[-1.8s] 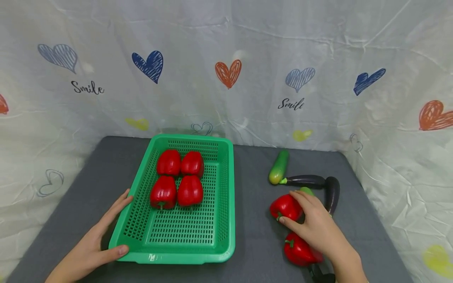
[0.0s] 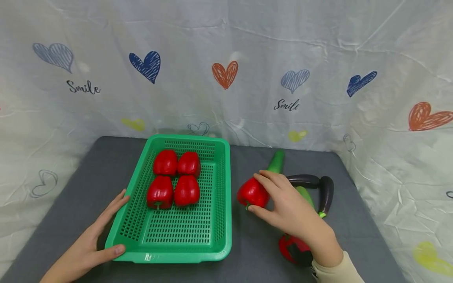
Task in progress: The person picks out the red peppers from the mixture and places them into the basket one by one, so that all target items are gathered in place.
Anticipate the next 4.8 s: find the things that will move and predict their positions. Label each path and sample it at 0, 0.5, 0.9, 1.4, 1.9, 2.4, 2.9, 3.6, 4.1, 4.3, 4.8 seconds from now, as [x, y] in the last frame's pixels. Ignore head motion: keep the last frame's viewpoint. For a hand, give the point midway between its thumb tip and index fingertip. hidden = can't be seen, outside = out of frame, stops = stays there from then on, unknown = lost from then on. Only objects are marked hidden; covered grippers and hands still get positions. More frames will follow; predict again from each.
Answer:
red bell pepper: [253, 193] [244, 191] [236, 190] [222, 192] [210, 195] [201, 194] [190, 192] [167, 193] [155, 199] [154, 203] [152, 215]
right hand: [250, 193] [239, 191] [232, 190] [217, 194] [204, 198] [194, 197] [184, 193] [163, 193] [150, 200] [148, 204] [145, 216]

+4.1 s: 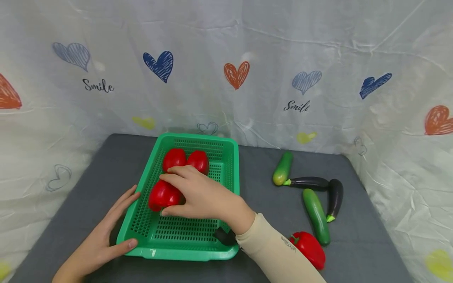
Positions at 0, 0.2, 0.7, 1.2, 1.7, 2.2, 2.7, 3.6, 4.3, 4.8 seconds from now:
red bell pepper: [166, 197] [164, 201] [162, 212] [159, 221] [159, 223] [159, 225] [161, 224] [161, 221] stops
right hand: [160, 198] [158, 201] [155, 213] [153, 223] [151, 227] [152, 229] [154, 227] [154, 218] [153, 211] [154, 195]

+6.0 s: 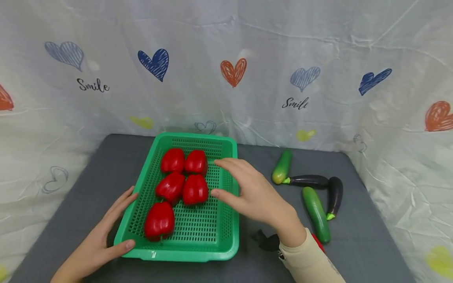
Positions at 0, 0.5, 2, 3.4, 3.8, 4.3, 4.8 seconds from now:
red bell pepper: [309, 248] [309, 248] [309, 248] [313, 253] [314, 252] [304, 246] [296, 236]
right hand: [211, 178] [235, 183] [278, 221] [308, 252] [308, 252] [299, 245] [291, 235]

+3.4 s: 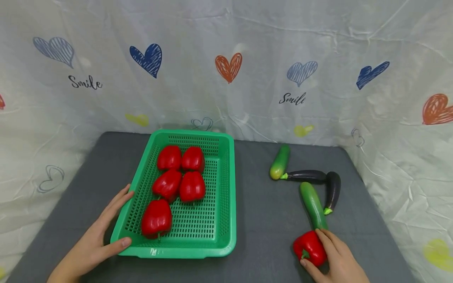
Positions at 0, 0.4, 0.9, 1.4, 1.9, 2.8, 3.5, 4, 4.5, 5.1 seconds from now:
red bell pepper: [311, 248] [311, 247] [301, 242] [293, 232] [279, 220] [248, 212] [220, 205] [203, 207] [190, 214] [183, 222]
right hand: [306, 247] [306, 247] [296, 240] [288, 231] [274, 220] [244, 211] [217, 205] [199, 207] [186, 215] [179, 224]

